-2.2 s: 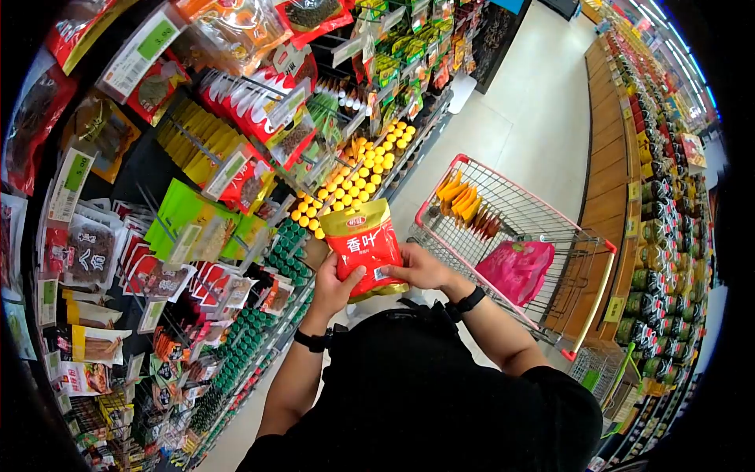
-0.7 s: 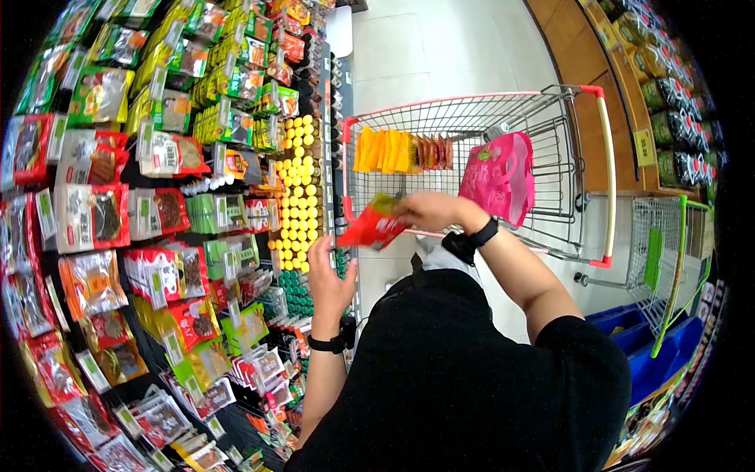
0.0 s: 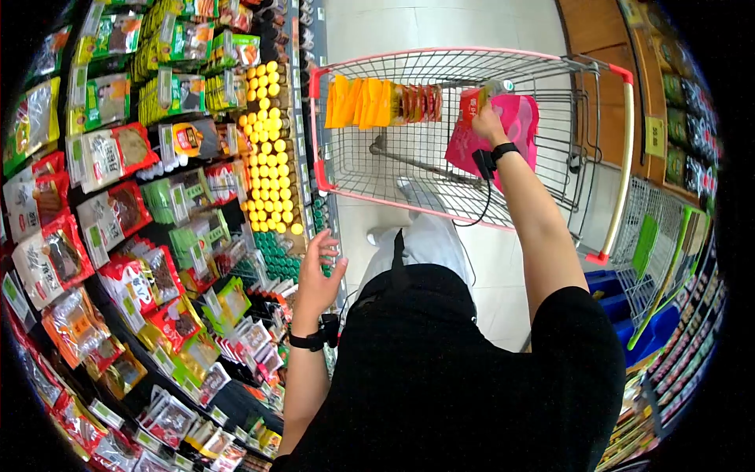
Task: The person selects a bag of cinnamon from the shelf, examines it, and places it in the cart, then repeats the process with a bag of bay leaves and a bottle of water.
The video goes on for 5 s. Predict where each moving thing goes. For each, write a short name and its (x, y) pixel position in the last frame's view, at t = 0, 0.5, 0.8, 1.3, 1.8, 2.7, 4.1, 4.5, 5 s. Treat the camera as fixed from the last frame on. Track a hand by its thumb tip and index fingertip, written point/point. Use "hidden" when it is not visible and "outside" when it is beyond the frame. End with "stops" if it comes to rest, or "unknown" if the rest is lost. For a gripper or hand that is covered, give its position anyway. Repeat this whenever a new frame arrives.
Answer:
red and gold spice packet: (473, 104) (450, 103) stops
orange and clear spice packet: (77, 324) (77, 324) (77, 324) (77, 324) (77, 324) (77, 324) (87, 313) (240, 320) (228, 304)
left hand: (344, 261)/(328, 232) (348, 285)/(334, 262) (346, 286)/(332, 264) (349, 277)/(337, 254) (348, 259)/(341, 235) (256, 302)/(255, 298) (246, 314)/(245, 305) (261, 334)/(257, 310) (249, 305)/(244, 290)
right hand: (476, 112)/(485, 101) (449, 115)/(458, 105) (448, 115)/(451, 105) (441, 117)/(449, 104) (309, 303)/(283, 273) (175, 469)/(174, 463) (107, 327)/(107, 319) (261, 321)/(269, 315) (251, 330)/(234, 291)

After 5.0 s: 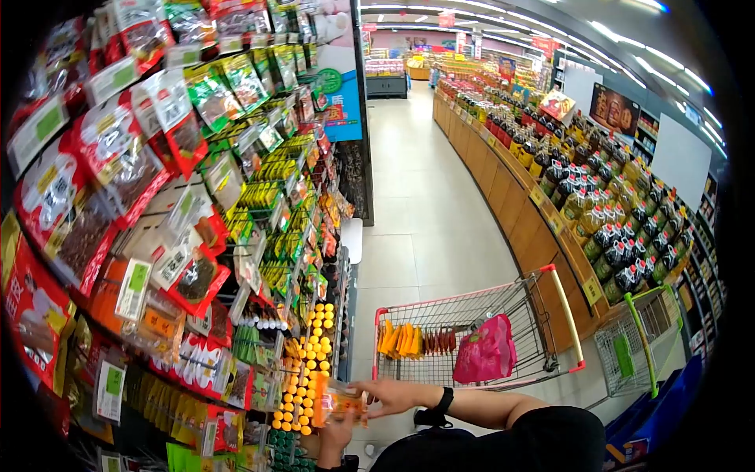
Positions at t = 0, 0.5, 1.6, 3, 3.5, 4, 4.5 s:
orange and clear spice packet: (339, 402) (408, 350) (465, 324) (393, 370) (387, 377) (387, 374) (385, 370)
left hand: (353, 410)/(346, 403) (408, 379)/(384, 362) (460, 338)/(453, 335) (332, 381)/(330, 379) (328, 387)/(327, 385) (332, 391)/(331, 389) (374, 396)/(371, 393)
right hand: (364, 416)/(353, 390) (420, 356)/(410, 355) (483, 322)/(479, 307) (386, 371)/(395, 377) (378, 373)/(376, 377) (379, 369)/(379, 372) (394, 373)/(389, 373)

